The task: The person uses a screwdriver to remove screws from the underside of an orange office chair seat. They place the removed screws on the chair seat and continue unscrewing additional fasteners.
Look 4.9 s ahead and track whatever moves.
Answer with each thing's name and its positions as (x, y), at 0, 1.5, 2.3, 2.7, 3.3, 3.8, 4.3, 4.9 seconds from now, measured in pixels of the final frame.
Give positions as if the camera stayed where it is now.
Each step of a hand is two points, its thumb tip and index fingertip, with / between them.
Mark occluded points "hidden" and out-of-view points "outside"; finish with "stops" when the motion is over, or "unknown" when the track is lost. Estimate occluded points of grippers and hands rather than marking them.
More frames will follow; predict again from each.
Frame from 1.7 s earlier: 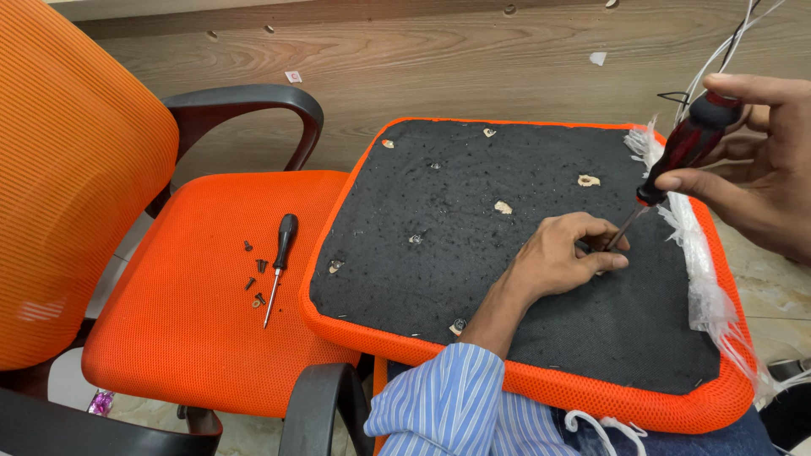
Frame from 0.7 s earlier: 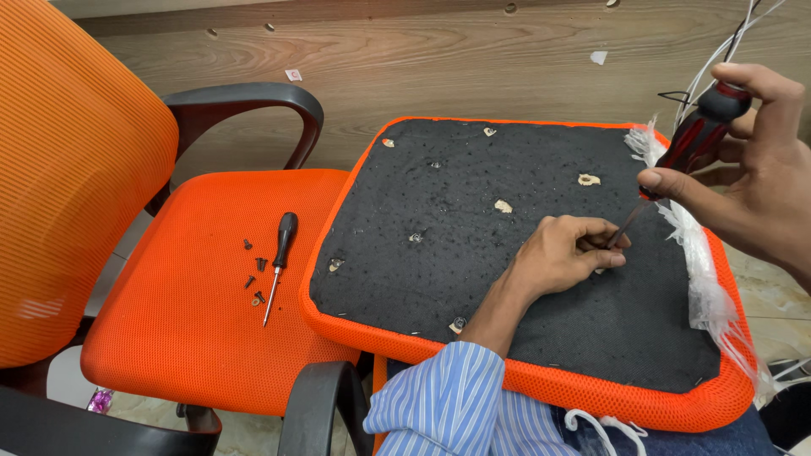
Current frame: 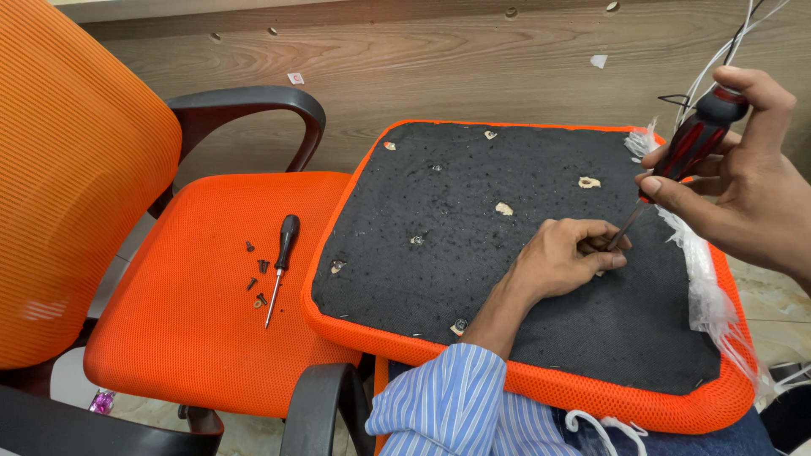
left hand: (621, 263)/(624, 247) (619, 261)/(620, 245) (614, 255)/(626, 247) (625, 263)/(624, 244) (614, 253)/(628, 245) (618, 260)/(619, 242) (608, 249)/(622, 234) (618, 259)/(623, 245)
right hand: (656, 183)/(713, 84) (684, 162)/(712, 77) (685, 162)/(705, 84) (665, 164)/(722, 81) (672, 166)/(705, 90) (716, 130)/(727, 74) (764, 121)/(736, 87) (715, 137)/(746, 98)

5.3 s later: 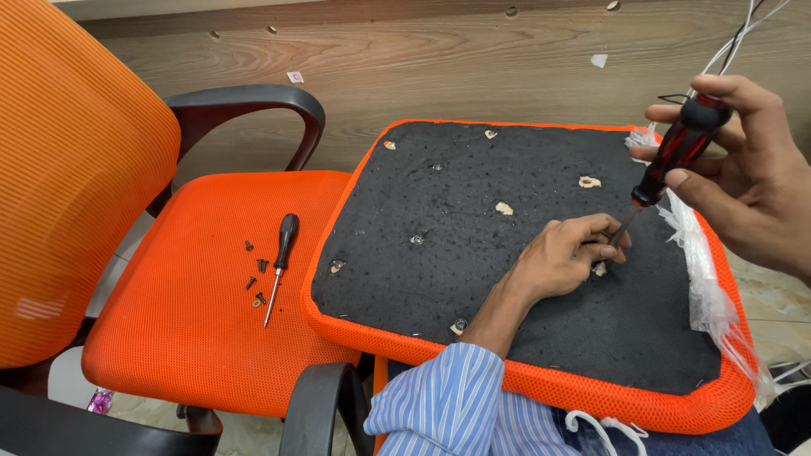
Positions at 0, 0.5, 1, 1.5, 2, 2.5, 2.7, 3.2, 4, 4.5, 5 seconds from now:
left hand: (611, 250)/(625, 248) (617, 257)/(621, 242) (617, 256)/(625, 239) (616, 253)/(628, 242) (614, 257)/(622, 243) (617, 258)/(628, 241) (619, 263)/(624, 247) (614, 256)/(635, 230) (605, 259)/(631, 237) (610, 256)/(625, 238) (623, 268)/(624, 244)
right hand: (675, 174)/(696, 85) (648, 182)/(714, 84) (658, 169)/(721, 79) (667, 159)/(718, 81) (676, 167)/(730, 77) (663, 180)/(714, 83) (669, 174)/(731, 89) (670, 180)/(692, 95) (677, 182)/(696, 93) (655, 189)/(696, 91) (669, 188)/(705, 96)

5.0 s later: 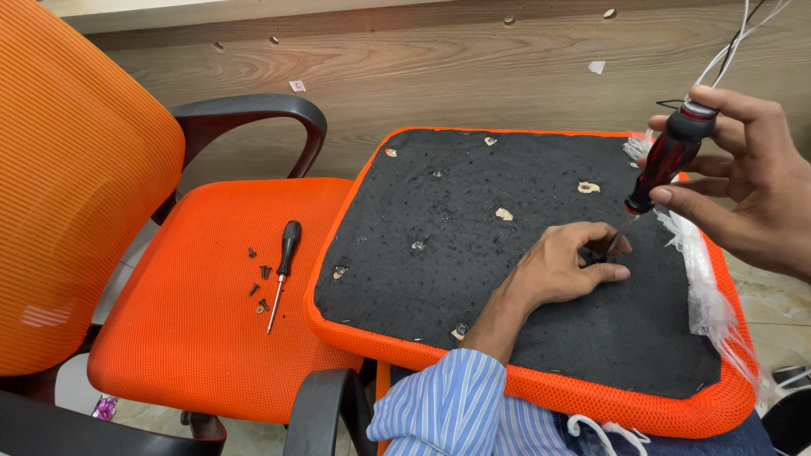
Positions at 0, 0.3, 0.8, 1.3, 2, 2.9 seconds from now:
left hand: (623, 272)/(623, 248) (610, 265)/(624, 240) (620, 273)/(620, 244) (608, 264)/(627, 236) (617, 262)/(628, 246) (619, 272)/(621, 247)

